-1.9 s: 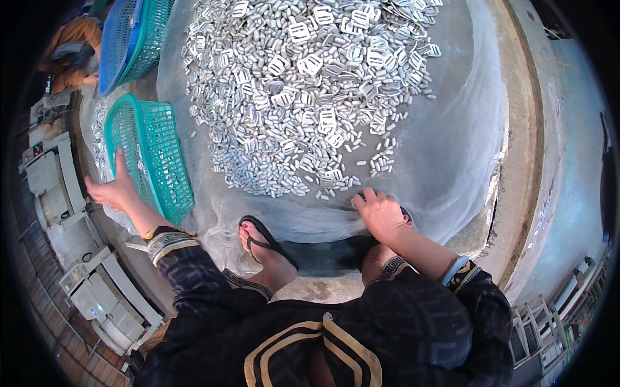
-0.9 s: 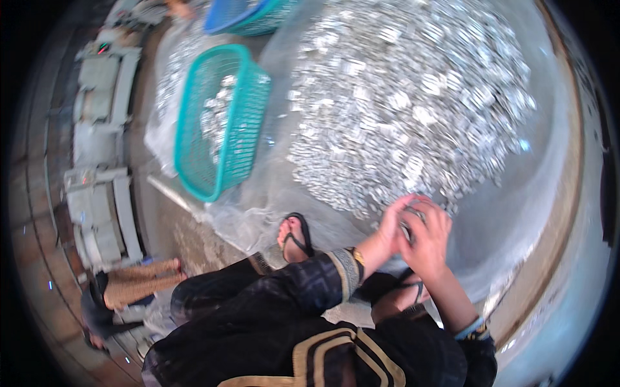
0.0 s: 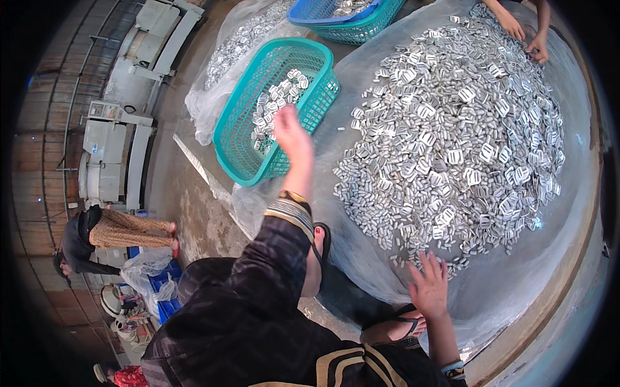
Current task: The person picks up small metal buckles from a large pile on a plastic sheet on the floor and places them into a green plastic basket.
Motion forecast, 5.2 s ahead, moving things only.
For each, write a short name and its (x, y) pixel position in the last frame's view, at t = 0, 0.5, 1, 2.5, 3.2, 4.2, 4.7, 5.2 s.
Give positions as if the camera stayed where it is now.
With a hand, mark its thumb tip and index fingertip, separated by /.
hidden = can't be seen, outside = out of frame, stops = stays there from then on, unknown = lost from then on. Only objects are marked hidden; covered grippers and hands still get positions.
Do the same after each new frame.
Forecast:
handful of metal buckles: hidden hidden hidden hidden (411, 202) (437, 229) (439, 250) (440, 229)
left hand: (289, 109)/(294, 108) (416, 247)/(420, 239) (410, 247)/(409, 239) (299, 106)/(281, 94) (425, 212)/(425, 200) (438, 237)/(438, 229) (430, 243)/(444, 246) (440, 238)/(437, 229)
right hand: (413, 284)/(412, 267) (451, 284)/(458, 279) (423, 268)/(434, 258) (461, 267)/(467, 259) (472, 262)/(478, 259) (478, 267)/(477, 256) (487, 247)/(486, 248) (463, 257)/(473, 261)

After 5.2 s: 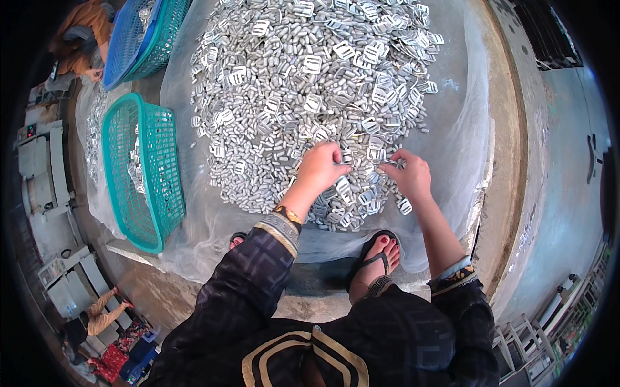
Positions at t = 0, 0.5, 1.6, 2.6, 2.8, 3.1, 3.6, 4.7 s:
handful of metal buckles: (338, 161) (338, 157) (346, 162) (369, 166) (356, 161) (345, 180) (350, 182) hidden
handful of metal buckles: (398, 164) (389, 156) (423, 173) (411, 162) (415, 183) (393, 172) hidden hidden
left hand: (345, 168)/(335, 162) (346, 167)/(336, 163) (354, 174)/(354, 165) (370, 176)/(369, 157) (363, 168)/(358, 159) (346, 165)/(351, 163) (332, 161)/(352, 160) (325, 195)/(319, 184)
right hand: (383, 168)/(397, 164) (375, 161)/(390, 153) (407, 176)/(412, 169) (400, 164)/(400, 157) (406, 166)/(403, 162) (385, 174)/(392, 162) (351, 197)/(356, 171) (370, 203)/(379, 195)

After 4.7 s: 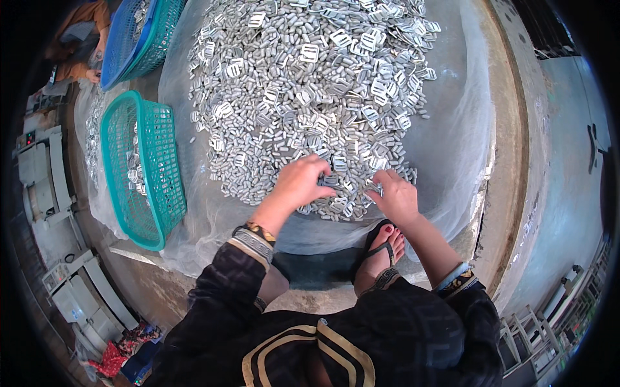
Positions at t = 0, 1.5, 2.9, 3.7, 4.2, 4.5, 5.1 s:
handful of metal buckles: (328, 179) (342, 173) (348, 151) (358, 152) (354, 173) (203, 145) hidden
handful of metal buckles: (375, 188) (425, 171) (394, 166) (415, 182) hidden hidden hidden
left hand: (326, 185)/(320, 174) (347, 163)/(343, 166) (354, 156)/(348, 152) (355, 154)/(356, 146) (343, 146)/(359, 143) (182, 142)/(194, 127) (279, 163)/(272, 160)
right hand: (372, 192)/(381, 184) (408, 172)/(417, 176) (387, 171)/(391, 160) (418, 175)/(407, 170) (363, 178)/(359, 164) (383, 171)/(383, 157) (385, 174)/(388, 169)

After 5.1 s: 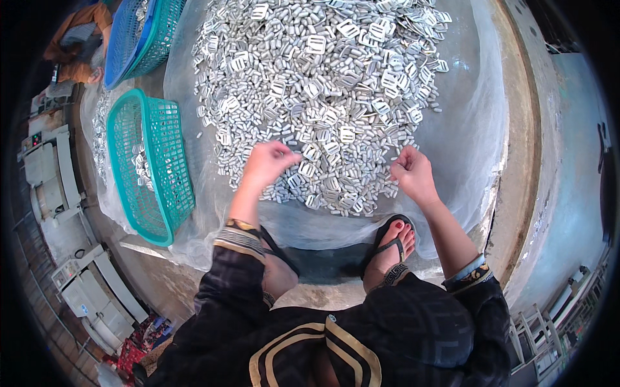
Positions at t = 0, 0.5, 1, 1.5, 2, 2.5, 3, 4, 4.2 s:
handful of metal buckles: hidden hidden (333, 165) (379, 159) (370, 156) (372, 162) (363, 183) (346, 170) (351, 167)
handful of metal buckles: hidden hidden (411, 167) (427, 151) (421, 158) (399, 193) (417, 189) (421, 202) (409, 203)
left hand: (288, 157)/(280, 154) (319, 196)/(315, 190) (344, 173)/(343, 163) (388, 167)/(387, 154) (380, 163)/(376, 157) (385, 170)/(383, 161) (371, 187)/(369, 181) (361, 181)/(348, 170) (357, 169)/(355, 162)
right hand: (396, 169)/(398, 163) (353, 185)/(358, 179) (396, 169)/(408, 158) (414, 151)/(420, 154) (416, 158)/(424, 152) (395, 202)/(402, 183) (408, 190)/(415, 180) (416, 206)/(420, 196) (399, 211)/(404, 194)

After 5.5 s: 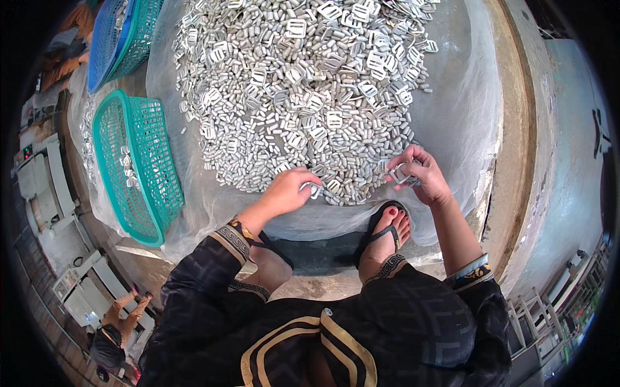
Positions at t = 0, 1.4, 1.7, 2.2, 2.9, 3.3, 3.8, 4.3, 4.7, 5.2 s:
handful of metal buckles: (312, 189) hidden (320, 182) (279, 161) (138, 176) hidden hidden hidden hidden hidden
handful of metal buckles: (403, 175) (384, 184) (379, 193) hidden hidden hidden hidden hidden hidden hidden
metal buckle: hidden hidden hidden hidden (347, 155) (252, 149) hidden hidden hidden hidden
handful of metal buckles: hidden hidden hidden hidden hidden hidden hidden hidden (320, 156) (325, 139)
left hand: (312, 188)/(318, 184) (326, 181)/(333, 169) (317, 189)/(316, 179) (288, 180)/(284, 174) (144, 172)/(136, 167) (246, 151)/(240, 134) (133, 174)/(122, 167) (213, 133)/(213, 128) (218, 140)/(209, 140) (289, 172)/(282, 163)
right hand: (400, 167)/(403, 161) (382, 183)/(385, 176) (377, 190)/(371, 178) (342, 196)/(341, 191) (353, 166)/(357, 157) (258, 153)/(265, 146) (174, 112)/(186, 96) (304, 176)/(298, 159) (311, 163)/(317, 150) (323, 148)/(332, 139)

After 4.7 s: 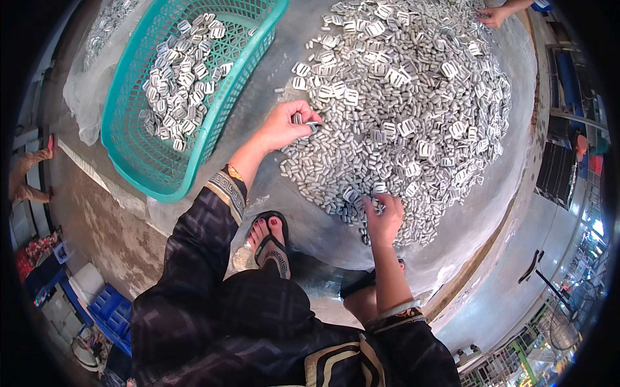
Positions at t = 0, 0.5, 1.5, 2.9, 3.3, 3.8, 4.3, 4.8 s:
handful of metal buckles: (305, 121) (319, 132) (344, 156) (341, 165) (339, 167) hidden hidden hidden
handful of metal buckles: (378, 203) (384, 191) (400, 211) (355, 184) (371, 198) hidden hidden hidden
handful of metal buckles: hidden hidden hidden hidden hidden hidden (308, 115) (302, 78)
handful of metal buckles: hidden hidden hidden hidden hidden hidden (349, 181) (327, 178)
left hand: (311, 132)/(302, 124) (351, 202)/(350, 191) (348, 149)/(348, 149) (340, 177)/(342, 158) (337, 180)/(344, 161) (237, 68)/(232, 34) (312, 130)/(308, 112) (299, 85)/(303, 68)
right hand: (365, 203)/(377, 197) (378, 197)/(390, 195) (395, 210)/(396, 199) (345, 187)/(356, 175) (372, 191)/(374, 187) (332, 183)/(337, 167) (338, 185)/(342, 171) (324, 187)/(331, 176)

